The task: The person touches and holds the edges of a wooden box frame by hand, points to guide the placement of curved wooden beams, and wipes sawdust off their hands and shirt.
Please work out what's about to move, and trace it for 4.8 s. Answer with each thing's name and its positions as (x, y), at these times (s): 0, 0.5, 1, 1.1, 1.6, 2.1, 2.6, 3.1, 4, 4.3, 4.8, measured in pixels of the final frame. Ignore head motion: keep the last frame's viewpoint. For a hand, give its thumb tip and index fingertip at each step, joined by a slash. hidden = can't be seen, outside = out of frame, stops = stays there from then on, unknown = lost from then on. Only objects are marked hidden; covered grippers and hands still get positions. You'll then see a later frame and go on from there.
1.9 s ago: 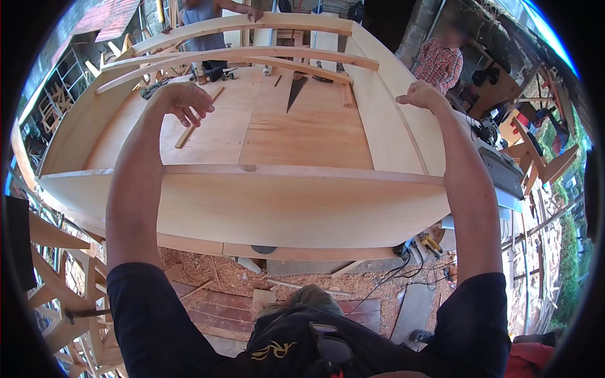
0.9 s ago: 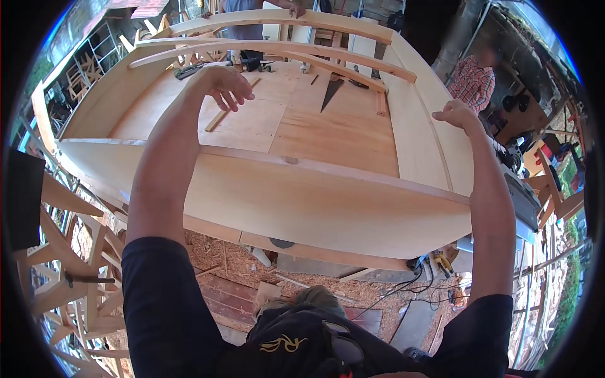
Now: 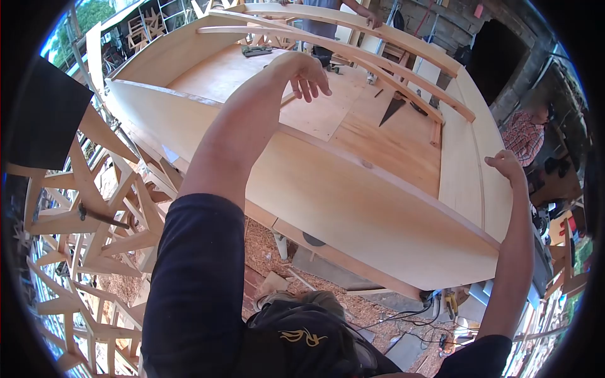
left hand: (329, 95)/(324, 88) (329, 95)/(323, 88) (330, 92)/(326, 89) (333, 93)/(328, 89) outside/(454, 28) (485, 319)/(508, 232) unknown
right hand: (487, 162)/(497, 164) (487, 161)/(497, 164) (486, 158)/(498, 161) (490, 143)/(501, 149) (566, 120)/(559, 97) (431, 300)/(454, 280) (506, 255)/(516, 248) (502, 252)/(509, 247) (509, 255)/(516, 247) stops

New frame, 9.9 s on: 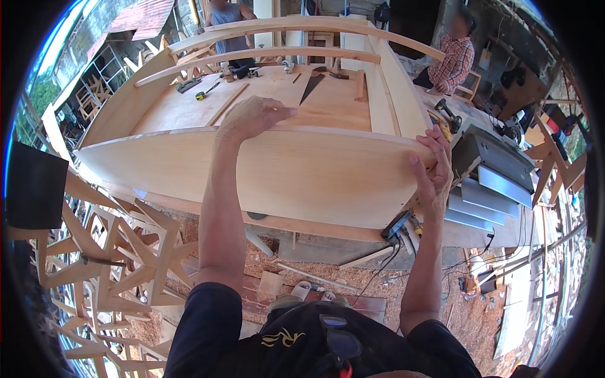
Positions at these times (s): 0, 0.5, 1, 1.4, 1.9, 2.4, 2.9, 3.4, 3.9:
left hand: (296, 113)/(281, 111) (297, 115)/(280, 111) (297, 115)/(281, 112) (296, 114)/(280, 111) (296, 114)/(280, 111) (296, 114)/(280, 112) (295, 114)/(281, 113) (298, 111)/(283, 112) (336, 225)/(365, 217)
right hand: (411, 156)/(420, 141) (410, 159)/(421, 141) (410, 158)/(420, 141) (410, 159)/(421, 142) (409, 158)/(421, 141) (409, 158)/(421, 140) (409, 160)/(421, 141) (409, 159)/(420, 141) (416, 199)/(405, 152)

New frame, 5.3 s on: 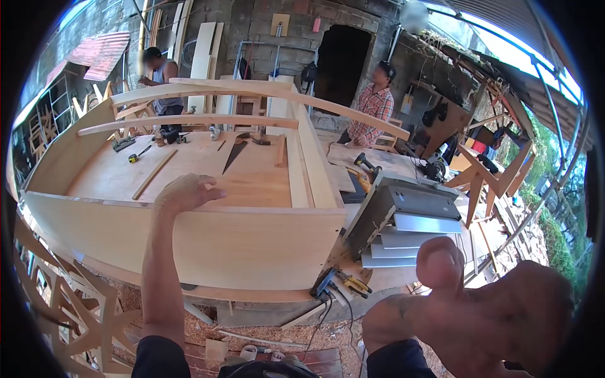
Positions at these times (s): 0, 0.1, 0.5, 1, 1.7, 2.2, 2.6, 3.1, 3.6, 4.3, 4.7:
left hand: (226, 195)/(213, 183) (225, 195)/(210, 186) (224, 196)/(210, 182) (223, 196)/(210, 183) (223, 196)/(209, 182) (134, 177)/(121, 130) unknown

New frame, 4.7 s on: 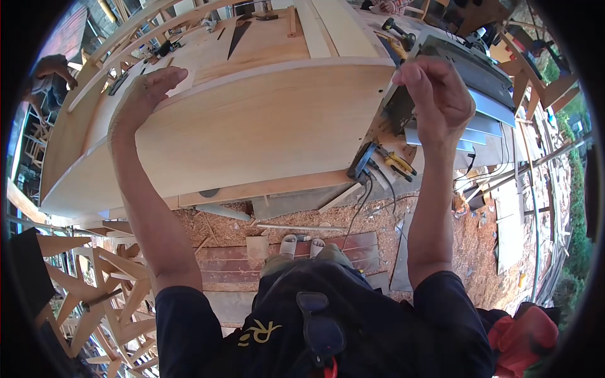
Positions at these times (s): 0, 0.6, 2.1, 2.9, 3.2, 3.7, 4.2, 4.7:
yellow-handled pliers: (398, 164) (394, 163) (413, 161) hidden hidden hidden hidden hidden
left hand: (182, 73)/(180, 73) (184, 77)/(176, 76) (185, 80)/(176, 86) (187, 77)/(179, 82) (156, 76)/(149, 68) (158, 93)/(151, 87) (155, 93)/(147, 87) (143, 91)/(139, 100)
right hand: (404, 69)/(407, 62) (392, 171)/(401, 154) (412, 168)/(416, 151) (284, 37)/(301, 36) (291, 49)/(312, 50) (281, 46)/(307, 45) (278, 46)/(303, 50) (276, 44)/(302, 49)

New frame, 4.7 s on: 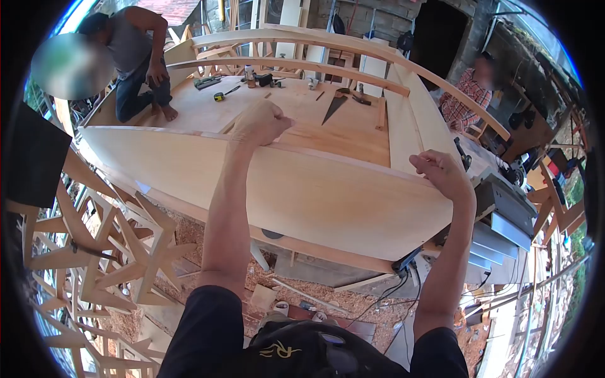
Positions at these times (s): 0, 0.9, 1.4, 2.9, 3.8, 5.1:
left hand: (294, 124)/(282, 127) (300, 134)/(287, 120) (301, 138)/(290, 123) (295, 114)/(286, 129) (292, 114)/(285, 131) (286, 116)/(279, 131)
right hand: (413, 157)/(421, 166) (414, 164)/(422, 171) (416, 164)/(423, 177) (388, 254)/(383, 251) (389, 256)/(381, 253) (464, 212)/(448, 197)

